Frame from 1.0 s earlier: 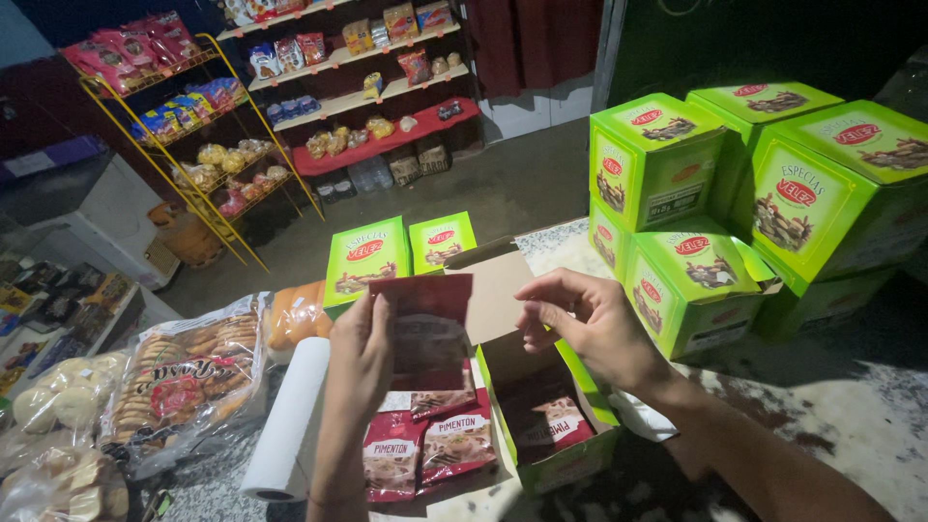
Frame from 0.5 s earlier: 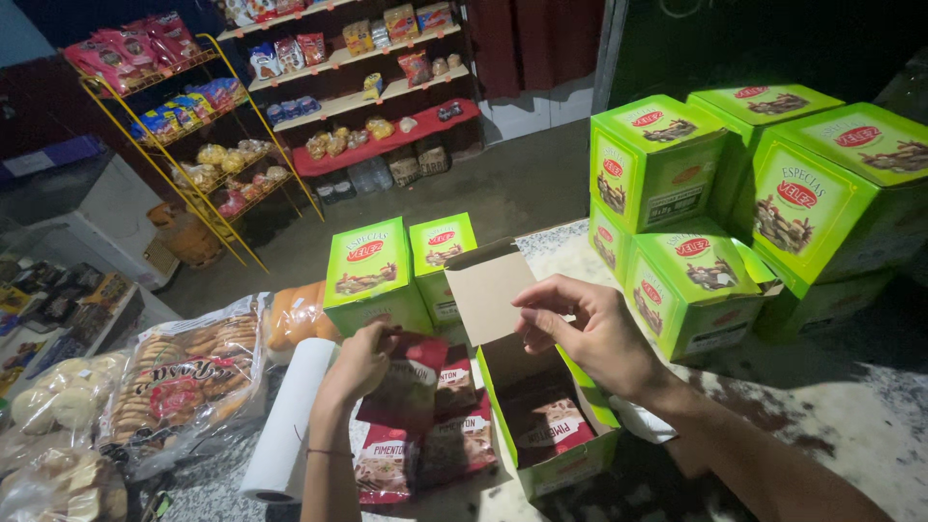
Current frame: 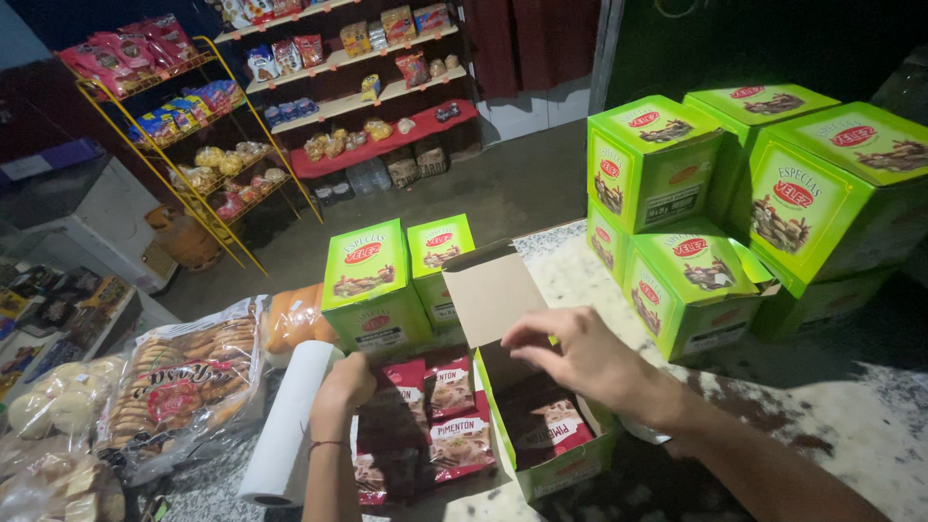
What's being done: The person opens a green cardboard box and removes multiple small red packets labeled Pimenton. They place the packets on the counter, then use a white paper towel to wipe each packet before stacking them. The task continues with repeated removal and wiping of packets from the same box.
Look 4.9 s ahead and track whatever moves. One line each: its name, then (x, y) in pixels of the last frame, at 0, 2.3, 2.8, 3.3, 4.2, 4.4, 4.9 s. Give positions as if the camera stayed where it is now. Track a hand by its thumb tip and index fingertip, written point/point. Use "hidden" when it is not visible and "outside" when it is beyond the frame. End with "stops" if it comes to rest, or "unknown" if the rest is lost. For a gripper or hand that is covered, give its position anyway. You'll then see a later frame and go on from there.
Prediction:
red Pimenton packet: (554, 425) hidden hidden hidden (543, 300) (520, 292) (508, 296)
right hand: (518, 361)/(503, 354) (568, 463)/(564, 453) (560, 444)/(557, 437) (546, 392)/(549, 399) (540, 291)/(532, 271) (527, 297)/(517, 271) (532, 312)/(518, 288)

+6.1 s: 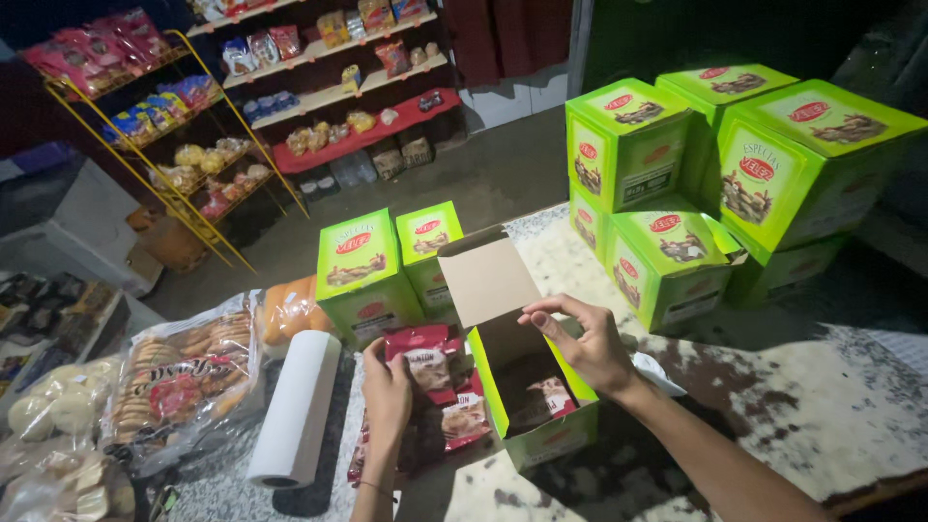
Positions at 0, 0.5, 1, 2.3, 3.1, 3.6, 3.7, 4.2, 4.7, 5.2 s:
red Pimenton packet: (423, 362) (395, 374) stops
red Pimenton packet: (548, 399) (548, 399) hidden hidden hidden hidden hidden hidden (530, 400) (520, 311)
left hand: (397, 362)/(384, 347) (428, 361)/(427, 342) (499, 447)/(507, 401) (503, 438)/(504, 405) (505, 437)/(506, 407) (505, 436)/(504, 405) (504, 436)/(505, 405) (505, 436)/(507, 406) (501, 435)/(500, 405) (477, 348)/(462, 321)
right hand: (534, 324)/(524, 322) (525, 327)/(520, 327) (522, 373)/(520, 388) (515, 382)/(515, 386) (522, 397)/(523, 396) (516, 395)/(521, 400) (515, 392)/(521, 401) (517, 389)/(519, 393) (507, 361)/(493, 350) (513, 279)/(501, 256)

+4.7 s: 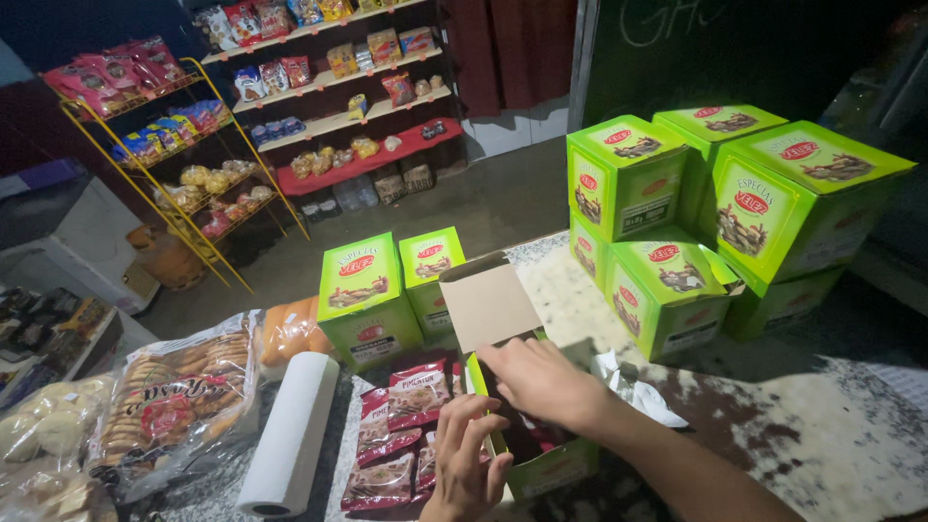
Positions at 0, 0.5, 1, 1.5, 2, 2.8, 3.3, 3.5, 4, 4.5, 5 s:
red Pimenton packet: (536, 428) (538, 335) (510, 320) (498, 338) (474, 313) (424, 409) (422, 391) (405, 391) stops
left hand: (507, 464)/(505, 433) (483, 374)/(468, 346) (514, 340)/(507, 329) (494, 325)/(474, 303) (459, 328)/(447, 301) (413, 386)/(424, 385) (386, 400)/(396, 400) (388, 388)/(404, 395) (511, 395)/(501, 382) (510, 408)/(497, 389) (509, 408)/(496, 385)
right hand: (511, 388)/(497, 377) (519, 305)/(508, 282) (521, 294)/(504, 287) (511, 323)/(503, 289) (512, 320)/(515, 264) (505, 319)/(501, 304) (502, 359)/(498, 353) (504, 371)/(496, 366) (520, 398)/(520, 408) (527, 406)/(531, 422) (528, 415)/(536, 426)

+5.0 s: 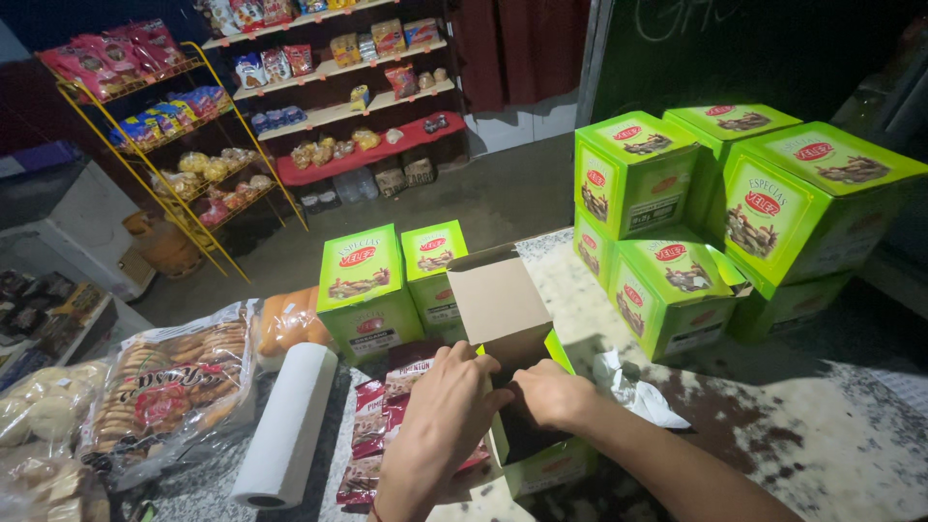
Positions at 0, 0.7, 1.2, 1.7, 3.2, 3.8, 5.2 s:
red Pimenton packet: hidden hidden hidden hidden (532, 330) (516, 343) (415, 395)
left hand: (511, 405)/(498, 381) (511, 408)/(495, 383) (510, 407)/(496, 381) (514, 410)/(500, 383) (519, 366)/(492, 311) (504, 346)/(493, 323) (389, 380)/(401, 380)
right hand: (529, 412)/(536, 424) (525, 412)/(521, 410) (524, 422)/(527, 417) (532, 427)/(523, 411) (540, 303)/(526, 284) (537, 338)/(505, 307) (547, 391)/(539, 393)

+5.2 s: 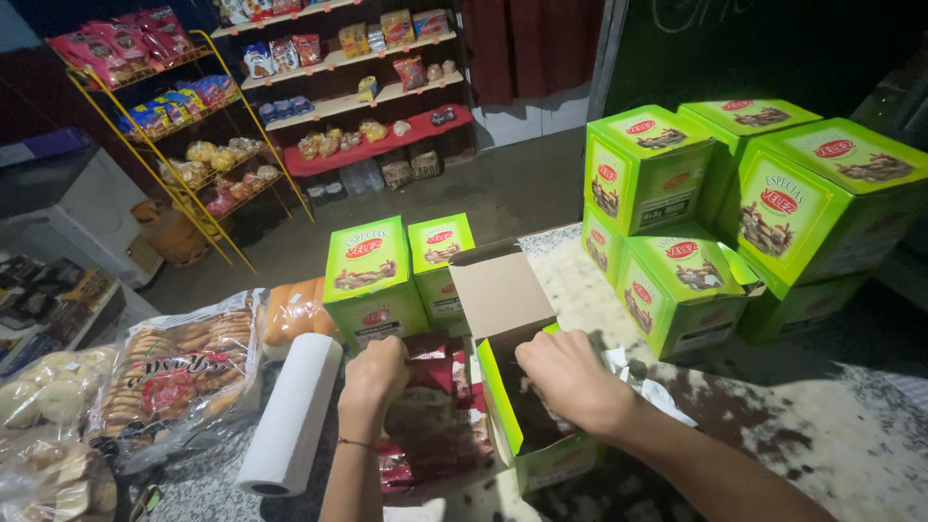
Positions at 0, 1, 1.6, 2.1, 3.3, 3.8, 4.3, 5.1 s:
red Pimenton packet: (418, 389) (395, 393) (395, 393) (395, 393) hidden hidden hidden hidden
red Pimenton packet: hidden (546, 312) (516, 265) (525, 296) (401, 340) (404, 378) (393, 382) (393, 382)
left hand: (392, 373)/(404, 373) (499, 327)/(481, 290) (509, 309)/(510, 294) (504, 305)/(510, 295) (381, 317)/(386, 320) (382, 356)/(374, 356) (396, 361)/(394, 351) (527, 449)/(507, 414)
right hand: (551, 387)/(543, 389) (563, 305)/(539, 269) (564, 270)/(562, 219) (548, 313)/(537, 229) (536, 281)/(517, 284) (519, 333)/(508, 329) (514, 386)/(514, 383) (525, 428)/(532, 426)

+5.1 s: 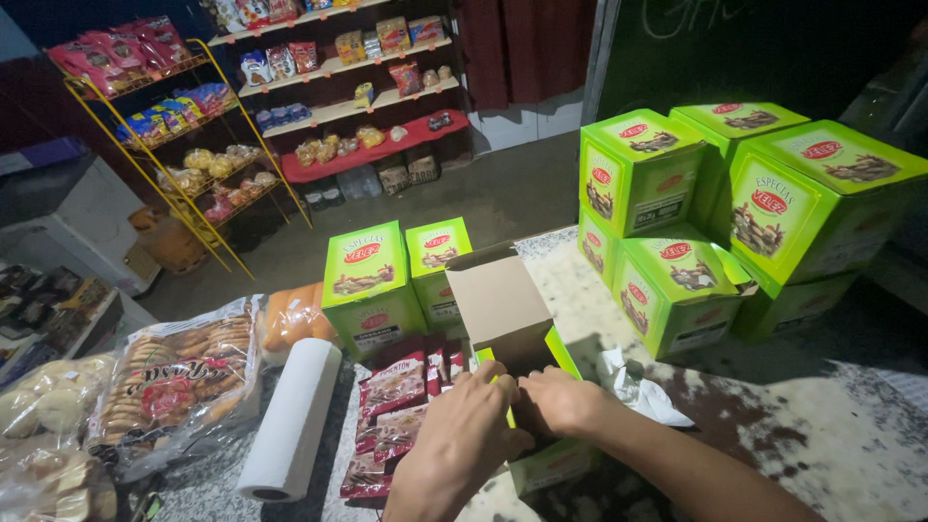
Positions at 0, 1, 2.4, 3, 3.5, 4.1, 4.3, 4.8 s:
red Pimenton packet: hidden (530, 375) (509, 332) (505, 317) (435, 321) (418, 377) (418, 375) (377, 389)
left hand: (527, 450)/(507, 416) (521, 432)/(496, 391) (472, 311)/(460, 283) (460, 307)/(474, 295) (404, 304)/(419, 291) (396, 358)/(388, 349) (388, 368)/(381, 358) (470, 363)/(475, 367)
right hand: (525, 431)/(532, 429) (512, 354)/(502, 334) (519, 327)/(498, 281) (517, 316)/(503, 279) (524, 298)/(517, 273) (524, 305)/(512, 287) (525, 308)/(508, 292) (512, 358)/(500, 349)

